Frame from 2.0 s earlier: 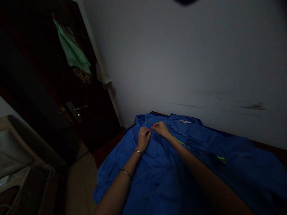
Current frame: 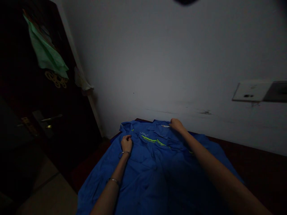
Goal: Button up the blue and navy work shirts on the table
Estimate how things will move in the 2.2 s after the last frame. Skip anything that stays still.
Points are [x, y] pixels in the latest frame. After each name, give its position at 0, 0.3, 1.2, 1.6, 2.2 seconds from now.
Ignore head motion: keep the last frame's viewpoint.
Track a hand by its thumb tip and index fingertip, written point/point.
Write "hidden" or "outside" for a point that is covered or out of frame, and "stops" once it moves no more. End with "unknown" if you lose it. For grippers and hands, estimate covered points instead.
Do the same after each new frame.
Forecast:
light blue work shirt: [152, 170] [152, 170] [156, 169] [158, 167] [157, 163]
left hand: [129, 139]/[132, 136] [129, 139]/[132, 137] [143, 110]/[145, 107] [162, 106]/[164, 107] [154, 80]/[154, 81]
right hand: [170, 125]/[170, 123] [173, 126]/[173, 124] [171, 106]/[168, 106] [181, 103]/[176, 102] [180, 84]/[177, 85]

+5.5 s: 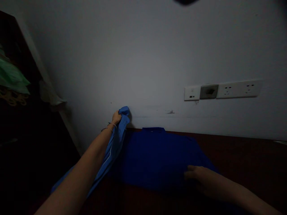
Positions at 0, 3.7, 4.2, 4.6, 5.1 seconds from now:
navy work shirt: [159, 160] [203, 169] outside outside outside
right hand: [201, 184]/[186, 185] outside unknown

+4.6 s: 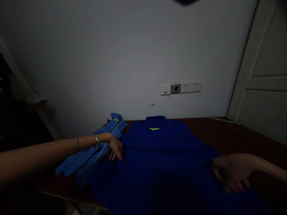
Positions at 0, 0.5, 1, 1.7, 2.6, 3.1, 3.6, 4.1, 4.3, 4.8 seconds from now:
navy work shirt: [161, 167] [156, 158] [156, 155] [156, 162] [164, 160] [167, 165] [165, 156] [160, 157] [161, 157] [158, 155]
left hand: [121, 162]/[116, 162] [127, 143]/[128, 144] [131, 141]/[135, 140] [131, 131]/[132, 134] [159, 121]/[161, 119] [186, 161]/[187, 160] [160, 123]/[160, 123] [154, 125]/[154, 125] [156, 124]/[157, 124] [148, 126]/[150, 124]
right hand: [221, 181]/[218, 175] [180, 143]/[177, 137] [187, 148]/[181, 147] [149, 156]/[145, 151] [216, 118]/[215, 119] [218, 124]/[218, 126] [163, 120]/[162, 116] [158, 124]/[158, 122] [160, 125]/[160, 124] [170, 128]/[173, 125]

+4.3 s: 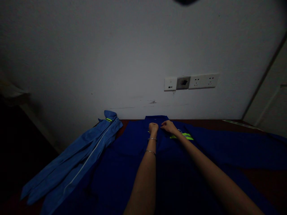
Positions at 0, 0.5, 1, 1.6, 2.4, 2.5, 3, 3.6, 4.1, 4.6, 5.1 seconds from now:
navy work shirt: [161, 167] [158, 165] [158, 162] [151, 160] [150, 160] [150, 159] [151, 156] stops
left hand: [156, 126]/[158, 125] [147, 129]/[149, 127] [143, 129]/[146, 128] [138, 128]/[139, 125] [140, 128]/[139, 128] [140, 127]/[140, 128] [141, 123]/[144, 124] [144, 122]/[144, 123] [144, 123]/[143, 123] [145, 121]/[142, 126] [143, 121]/[141, 125]
right hand: [161, 127]/[161, 126] [173, 131]/[176, 128] [167, 130]/[169, 126] [160, 129]/[162, 125] [148, 127]/[143, 124] [148, 127]/[144, 124] [148, 123]/[149, 124] [146, 122]/[146, 119] [146, 122]/[147, 123] [145, 126]/[146, 125] [143, 125]/[144, 126]

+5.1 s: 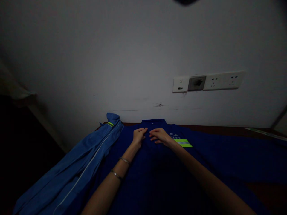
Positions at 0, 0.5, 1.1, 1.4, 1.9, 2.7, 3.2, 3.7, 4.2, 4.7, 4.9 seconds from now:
left hand: [149, 128]/[146, 132] [149, 129]/[148, 132] [149, 130]/[148, 133] [149, 131]/[147, 131] [148, 131]/[148, 130] [149, 135]/[153, 134] [148, 131]/[150, 130] [147, 131]/[148, 131] [149, 133]/[151, 132] [149, 131]/[150, 129] [149, 131]/[150, 129]
right hand: [149, 132]/[149, 133] [150, 132]/[150, 131] [150, 134]/[150, 132] [150, 134]/[150, 133] [149, 134]/[150, 132] [151, 129]/[155, 130] [151, 129]/[156, 131] [152, 136]/[153, 135] [153, 134]/[149, 131] stops

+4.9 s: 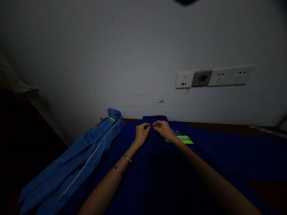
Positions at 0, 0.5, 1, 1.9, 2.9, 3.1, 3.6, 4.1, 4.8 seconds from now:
left hand: [150, 127]/[151, 125] [151, 124]/[151, 129] [151, 124]/[150, 126] [151, 127]/[152, 127] [154, 126]/[154, 128] [153, 125]/[153, 127] [151, 123]/[151, 125] [156, 129]/[154, 125] [152, 128]/[150, 128]

